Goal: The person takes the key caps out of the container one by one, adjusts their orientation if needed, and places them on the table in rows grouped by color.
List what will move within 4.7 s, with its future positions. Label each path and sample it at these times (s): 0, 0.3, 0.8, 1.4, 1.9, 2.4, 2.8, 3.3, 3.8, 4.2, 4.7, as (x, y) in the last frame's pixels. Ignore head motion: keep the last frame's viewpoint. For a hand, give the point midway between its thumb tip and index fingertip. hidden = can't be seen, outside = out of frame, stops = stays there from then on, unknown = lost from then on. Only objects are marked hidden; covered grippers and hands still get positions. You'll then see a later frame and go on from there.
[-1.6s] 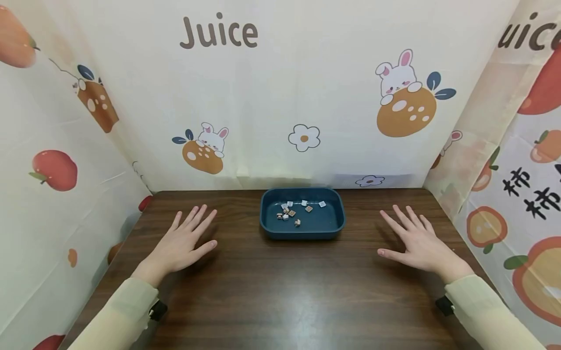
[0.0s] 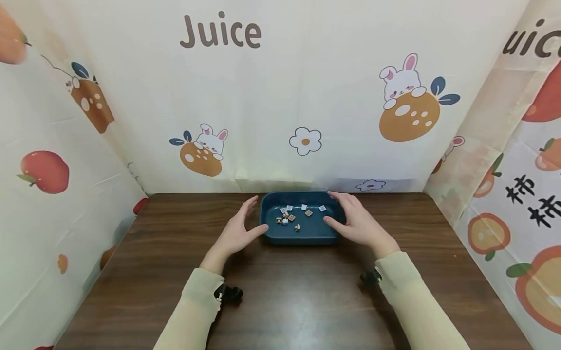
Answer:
left hand: (262, 212) (269, 216) stops
right hand: (328, 208) (311, 199) (293, 201) (289, 206) stops

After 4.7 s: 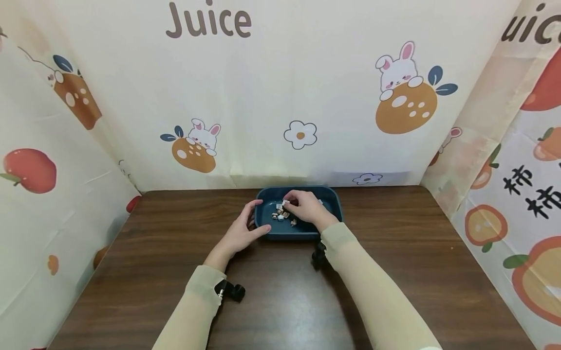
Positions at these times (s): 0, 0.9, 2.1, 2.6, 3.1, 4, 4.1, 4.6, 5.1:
white key cap: (286, 203) (292, 201) (294, 235) (282, 254) (275, 257) (270, 256) stops
right hand: (283, 203) (290, 202) (290, 240) (278, 259) (273, 260) (268, 260) stops

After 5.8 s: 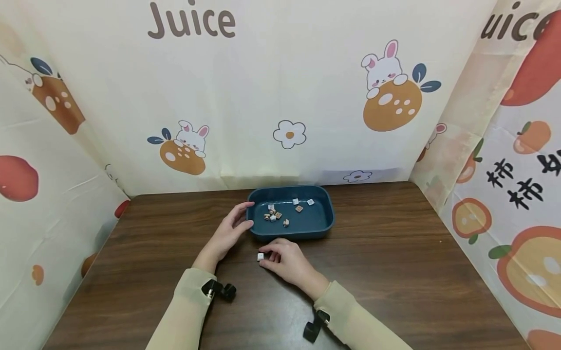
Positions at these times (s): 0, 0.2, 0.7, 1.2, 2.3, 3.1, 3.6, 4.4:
right hand: (258, 260) (258, 259) (260, 258) (273, 234) (271, 195) (270, 205) (269, 205) (268, 210)

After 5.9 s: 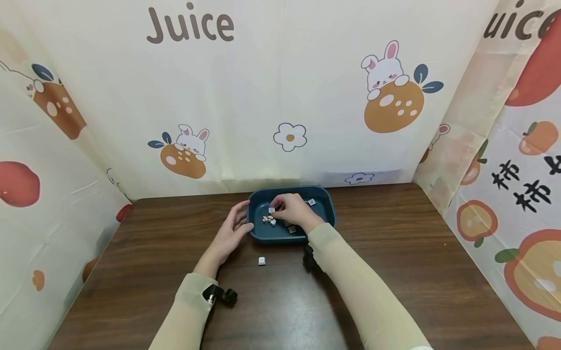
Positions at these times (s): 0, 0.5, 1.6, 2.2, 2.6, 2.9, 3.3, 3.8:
white key cap: (272, 210) (272, 205) (280, 222) (291, 231) (293, 231) (291, 236) (288, 243) (280, 252)
right hand: (270, 212) (269, 207) (278, 225) (289, 234) (289, 235) (289, 238) (286, 248) (278, 258)

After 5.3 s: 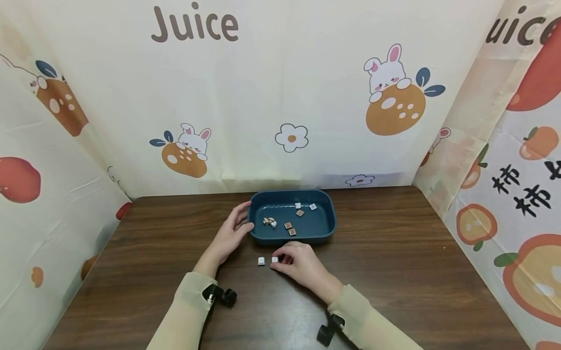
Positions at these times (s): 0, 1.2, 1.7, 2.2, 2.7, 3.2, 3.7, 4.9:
right hand: (271, 264) (272, 264) (272, 263) (276, 263) (280, 248) (279, 208) (274, 213) (273, 222)

